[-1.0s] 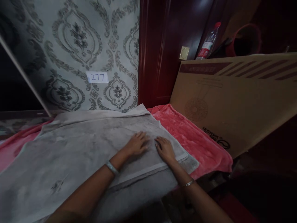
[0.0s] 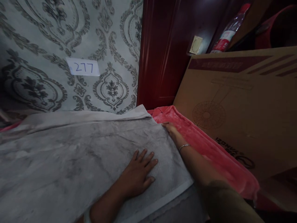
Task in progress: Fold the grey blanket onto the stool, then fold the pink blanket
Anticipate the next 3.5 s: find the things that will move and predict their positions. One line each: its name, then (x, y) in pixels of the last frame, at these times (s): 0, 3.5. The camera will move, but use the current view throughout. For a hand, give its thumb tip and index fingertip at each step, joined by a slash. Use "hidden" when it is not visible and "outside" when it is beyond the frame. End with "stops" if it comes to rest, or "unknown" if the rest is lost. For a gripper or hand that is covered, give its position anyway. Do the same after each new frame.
grey fleece blanket: (90, 162) (120, 164)
right hand: (160, 123)/(160, 124) (150, 147)/(151, 140)

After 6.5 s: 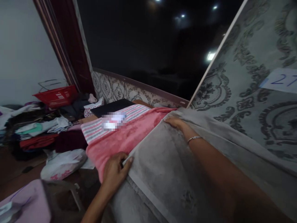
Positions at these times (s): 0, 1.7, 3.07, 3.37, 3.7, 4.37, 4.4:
grey fleece blanket: (218, 173) hidden hidden outside outside outside outside
right hand: (162, 120)/(164, 123) outside outside outside outside outside/(288, 173) outside/(290, 172)

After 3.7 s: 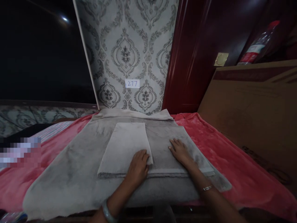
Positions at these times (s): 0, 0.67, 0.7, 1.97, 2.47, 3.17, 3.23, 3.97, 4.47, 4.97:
left hand: (143, 165)/(149, 157) (140, 164)/(150, 156) (140, 163)/(150, 156) (155, 173)/(163, 165) (134, 153)/(133, 142) (135, 134)/(133, 128) (135, 134)/(133, 128) (135, 134)/(134, 128) (134, 134)/(134, 132) (134, 148)/(131, 139)
right hand: (169, 147)/(168, 140) (142, 130)/(142, 124) (143, 130)/(142, 123) (151, 132)/(150, 125) (140, 138)/(142, 131) (142, 135)/(144, 130) (143, 134)/(146, 129) (141, 152)/(138, 143) (143, 150)/(139, 141) (145, 131)/(145, 126)

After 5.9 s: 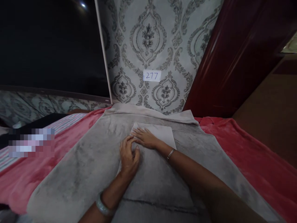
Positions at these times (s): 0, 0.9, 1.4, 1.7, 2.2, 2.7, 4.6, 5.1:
grey fleece blanket: (172, 161) (172, 161) (172, 161) (172, 161) (172, 161) (172, 161) (167, 161) (159, 156)
left hand: (136, 146)/(137, 141) (138, 145)/(140, 138) (143, 148)/(144, 141) (157, 150)/(155, 140) (174, 140)/(170, 130) (172, 135)/(170, 127) (164, 139)/(170, 138) unknown
right hand: (136, 138)/(133, 131) (143, 167)/(140, 150) (162, 204)/(156, 176) (166, 203)/(162, 176) (169, 209)/(165, 181) (172, 211)/(168, 180) (224, 162)/(224, 149) (146, 185)/(143, 166)

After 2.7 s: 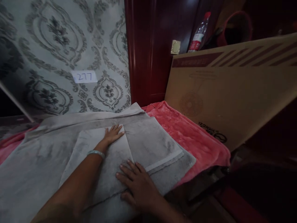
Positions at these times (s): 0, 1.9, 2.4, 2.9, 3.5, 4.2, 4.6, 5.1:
grey fleece blanket: (126, 151) (116, 159) (105, 159) (108, 160) (102, 165) (104, 161) (105, 161) (107, 158)
left hand: (123, 132)/(122, 126) (107, 140)/(117, 137) unknown
right hand: (120, 199)/(116, 175) (150, 138)/(151, 128) (92, 195)/(85, 178) (107, 187)/(100, 180) (98, 193)/(92, 192) (108, 187)/(93, 181) (104, 189)/(94, 184) (104, 171)/(99, 170)

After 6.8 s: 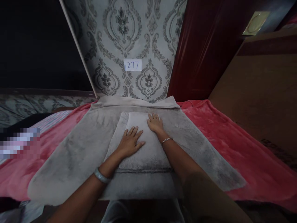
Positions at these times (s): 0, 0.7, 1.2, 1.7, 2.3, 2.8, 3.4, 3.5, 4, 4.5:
grey fleece blanket: (141, 140) (141, 140) (141, 140) (140, 140) (141, 117) (139, 147) stops
left hand: (144, 143)/(142, 131) (124, 161)/(130, 151) (105, 153)/(119, 145) (115, 168)/(125, 152) (109, 93)/(110, 86) (119, 121)/(121, 120) (138, 179)/(147, 164) (138, 185)/(149, 167) (134, 179)/(149, 168) (133, 183)/(140, 167)
right hand: (148, 119)/(149, 114) (147, 127)/(146, 122) (171, 154)/(161, 141) (168, 155)/(159, 145) (183, 92)/(176, 94) (156, 122)/(155, 122) (135, 146)/(129, 138) (132, 148)/(125, 139) (135, 123)/(133, 118) (133, 165)/(123, 152)

